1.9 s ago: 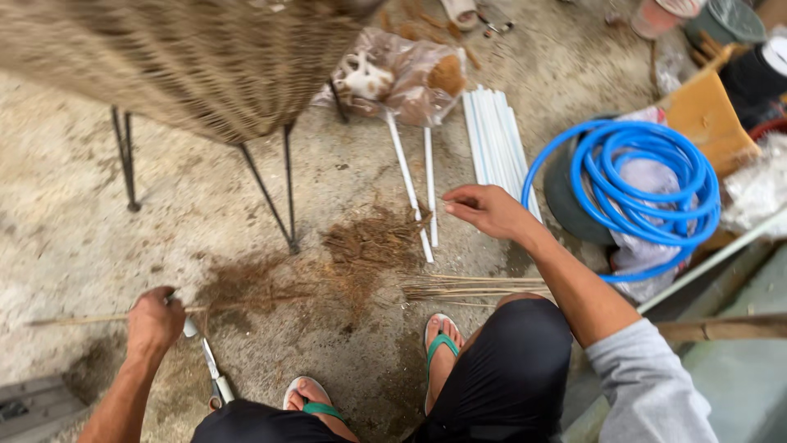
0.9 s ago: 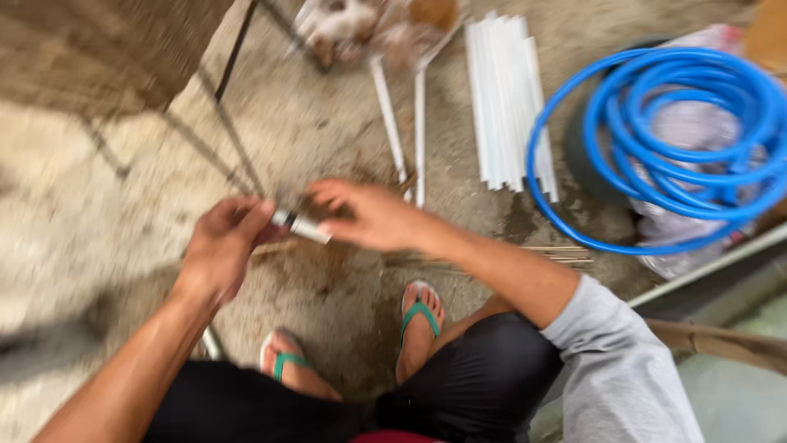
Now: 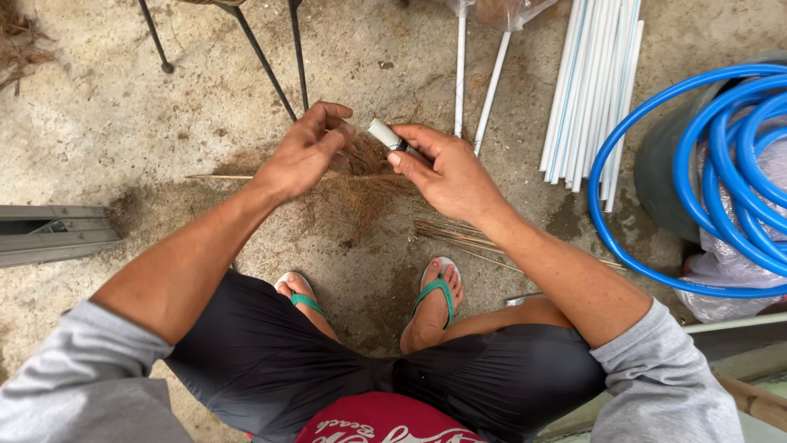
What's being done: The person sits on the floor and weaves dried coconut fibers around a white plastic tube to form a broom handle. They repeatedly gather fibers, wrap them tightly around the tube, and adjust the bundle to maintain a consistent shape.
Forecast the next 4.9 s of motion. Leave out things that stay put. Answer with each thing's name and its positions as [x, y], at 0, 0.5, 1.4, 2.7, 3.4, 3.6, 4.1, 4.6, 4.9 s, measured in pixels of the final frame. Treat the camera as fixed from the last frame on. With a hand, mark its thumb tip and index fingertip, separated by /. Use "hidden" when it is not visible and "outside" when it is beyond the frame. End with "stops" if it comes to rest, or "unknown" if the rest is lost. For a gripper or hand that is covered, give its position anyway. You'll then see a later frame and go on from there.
short gray tube wound with black thread: [398, 144] [391, 172] [599, 88] [412, 186] [481, 126] [511, 123] [477, 161] [467, 134] [454, 146]
thin stick wrapped in coconut fiber: [332, 178] [328, 182] [315, 103] [323, 99] [325, 97] [340, 104] [373, 121] [394, 134] [370, 121]
left hand: [349, 136]/[350, 120] [342, 194]/[363, 179] [318, 114]/[309, 124] [338, 113]/[349, 80] [324, 109]/[323, 97] [339, 117]/[342, 106] [368, 133]/[382, 125] [376, 137]/[401, 125] [369, 120]/[388, 105]
right hand: [391, 162]/[385, 136] [386, 194]/[374, 161] [602, 85]/[602, 62] [392, 212]/[412, 197] [438, 134]/[452, 116] [471, 110]/[480, 103] [428, 154]/[430, 130] [422, 134]/[421, 131] [415, 154]/[422, 160]

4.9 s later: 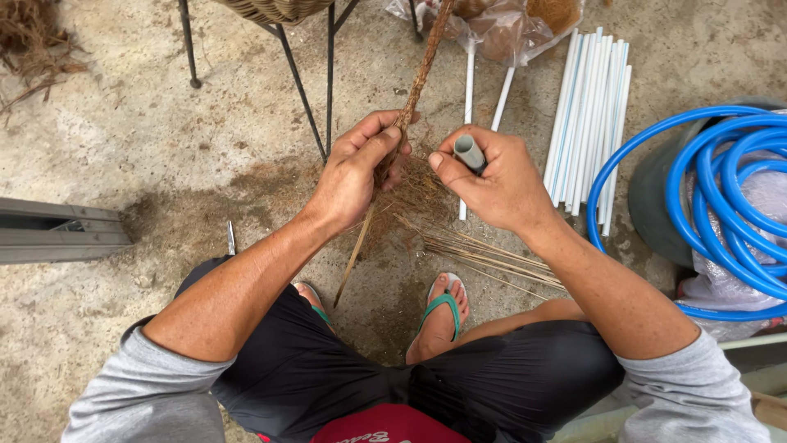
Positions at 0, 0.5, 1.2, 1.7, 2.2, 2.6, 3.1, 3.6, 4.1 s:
short gray tube wound with black thread: [471, 155] [460, 185] [464, 149] [484, 136] [475, 138] [477, 136] [493, 124] [481, 125] [442, 151]
thin stick wrapped in coconut fiber: [403, 123] [394, 115] [425, 136] [441, 133] [434, 129] [433, 129] [400, 120] [392, 125] [414, 130]
left hand: [393, 129]/[409, 118] [400, 129]/[399, 104] [418, 158]/[421, 129] [422, 163]/[426, 120] [425, 153]/[425, 146] [420, 146]/[430, 141] [396, 125]/[404, 110] [382, 128]/[397, 125] [430, 144]/[419, 138]
right hand: [435, 161]/[440, 167] [420, 182]/[439, 182] [422, 154]/[430, 156] [447, 137]/[445, 136] [439, 138]/[437, 134] [440, 135]/[434, 133] [457, 117]/[450, 106] [455, 136]/[450, 113] [438, 161]/[420, 145]

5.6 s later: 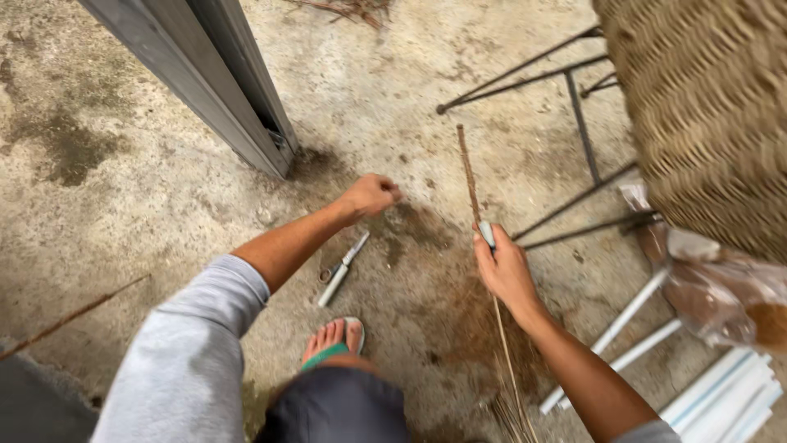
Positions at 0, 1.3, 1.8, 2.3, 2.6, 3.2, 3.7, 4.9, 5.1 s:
short gray tube wound with black thread: [487, 235] [406, 74] [404, 96] [406, 112] [421, 155] [452, 252] [497, 282] [567, 320] [558, 339]
thin stick wrapped in coconut fiber: [484, 252] [403, 72] [400, 95] [401, 117] [417, 168] [446, 250] [485, 270] [556, 297] [539, 312]
clump of coarse coconut husk fibers: [363, 7] hidden hidden [372, 79] [373, 134] [395, 209] [398, 224] [447, 256] [447, 256]
small tuft of coconut fibers: hidden hidden hidden hidden hidden hidden hidden [487, 297] [501, 311]
right hand: [473, 229]/[472, 222] [388, 59]/[395, 51] [389, 81]/[395, 73] [387, 87]/[394, 90] [404, 136]/[404, 144] [439, 245]/[442, 245] [485, 289]/[486, 275] [547, 321]/[545, 301] [529, 343]/[536, 304]

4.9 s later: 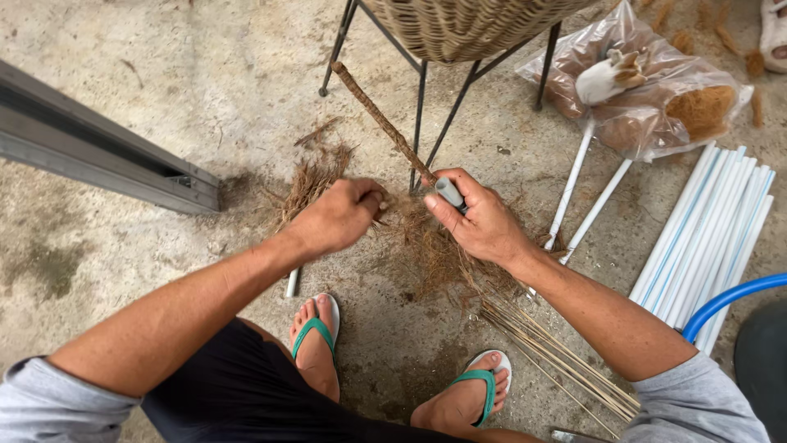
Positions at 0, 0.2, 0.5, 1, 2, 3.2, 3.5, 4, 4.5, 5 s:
short gray tube wound with black thread: [451, 194] [454, 216] [463, 220] [458, 219] [455, 220] [454, 224] [465, 208] [469, 210] [466, 213] [470, 203]
thin stick wrapped in coconut fiber: [430, 180] [426, 201] [427, 206] [431, 205] [426, 211] [425, 217] [436, 195] [441, 196] [437, 198] [446, 187]
small tuft of coconut fibers: [379, 212] [400, 218] [411, 223] [414, 226] [422, 224] [418, 228] [426, 216] [421, 211] [426, 211] [421, 206]
left hand: [373, 200]/[381, 210] [393, 205]/[403, 205] [400, 243]/[408, 231] [418, 217]/[424, 229] [428, 228]/[414, 245] [416, 237]/[409, 242] [427, 230]/[417, 237] [426, 214]/[425, 220] [426, 215]/[415, 238] [424, 206]/[427, 218]
right hand: [428, 203]/[429, 189] [426, 231]/[424, 196] [435, 244]/[428, 198] [429, 238]/[434, 207] [432, 231]/[433, 211] [434, 240]/[439, 223] [436, 226]/[434, 210] [437, 225]/[435, 190] [440, 219]/[442, 209] [443, 208]/[449, 193]

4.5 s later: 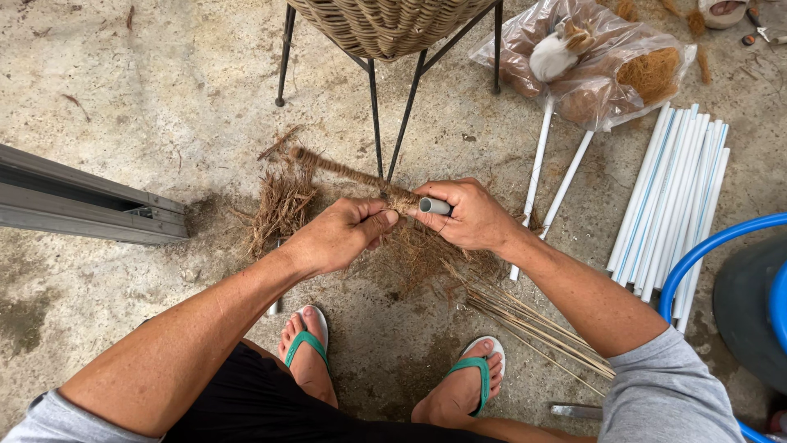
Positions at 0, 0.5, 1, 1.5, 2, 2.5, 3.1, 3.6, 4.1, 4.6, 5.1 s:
short gray tube wound with black thread: [435, 207] [437, 197] [443, 200] [431, 217] [439, 207] [432, 209] [426, 207] [479, 185] [474, 188] [464, 192] [454, 189]
thin stick wrapped in coconut fiber: [403, 197] [410, 185] [414, 183] [402, 211] [411, 192] [409, 191] [400, 191] [467, 172] [456, 182] [447, 183] [442, 176]
small tuft of coconut fibers: [393, 212] [388, 207] [370, 224] [372, 239] [379, 233] [381, 227] [381, 229] [413, 221] [425, 237] [404, 228] [416, 226]
left hand: [393, 216]/[387, 240] [391, 207]/[397, 218] [377, 205]/[388, 215] [394, 220]/[399, 230] [394, 215]/[402, 220] [394, 205]/[404, 209] [395, 210]/[404, 214] [408, 228]/[410, 234] [422, 244]/[425, 250] [407, 223]/[415, 225] [417, 232]/[420, 232]
right hand: [410, 217]/[411, 207] [411, 206]/[415, 190] [411, 206]/[412, 172] [419, 210]/[405, 195] [410, 213]/[417, 212] [404, 211]/[397, 212] [398, 215]/[390, 196] [463, 173]/[428, 184] [466, 173]/[421, 166] [455, 171]/[411, 163] [415, 179]/[407, 182]

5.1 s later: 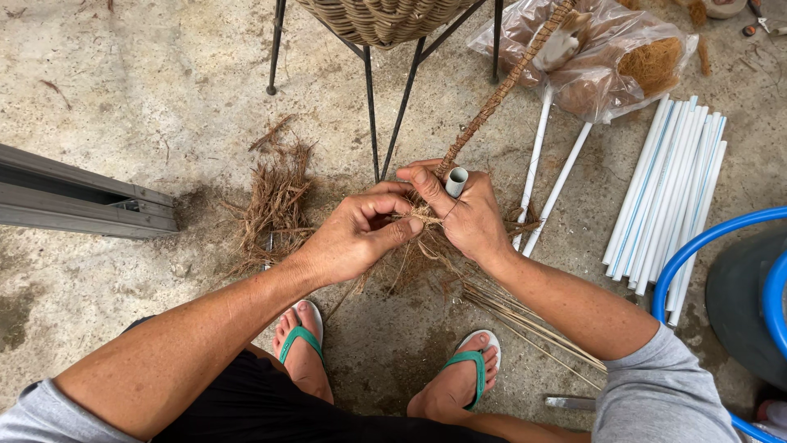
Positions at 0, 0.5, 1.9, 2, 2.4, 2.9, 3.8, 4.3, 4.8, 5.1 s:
short gray tube wound with black thread: [455, 183] [473, 178] [491, 194] [495, 195] [508, 164] [514, 167] [433, 247] [428, 324] [491, 346] [554, 331]
thin stick wrapped in coconut fiber: [443, 170] [409, 161] [396, 171] [391, 178] [393, 186] [388, 177] [372, 156] [375, 160] stops
small tuft of coconut fibers: [416, 221] [379, 208] [352, 210] [347, 208] [355, 206] [355, 201] [364, 190] [369, 187] stops
left hand: [417, 227]/[419, 228] [386, 191]/[390, 192] [357, 179]/[367, 178] [354, 177]/[360, 180] [364, 174]/[369, 181] [360, 169]/[366, 175] [352, 168]/[360, 174] [359, 170]/[360, 174] [359, 167]/[361, 177] [362, 176]/[370, 177]
right hand: [416, 173]/[406, 176] [451, 170]/[425, 151] [450, 197]/[477, 205] [453, 196]/[486, 206] [466, 167]/[492, 186] [476, 173]/[503, 189] [410, 256]/[445, 262] [399, 309]/[435, 306] [448, 301]/[490, 314] [485, 292]/[519, 310]

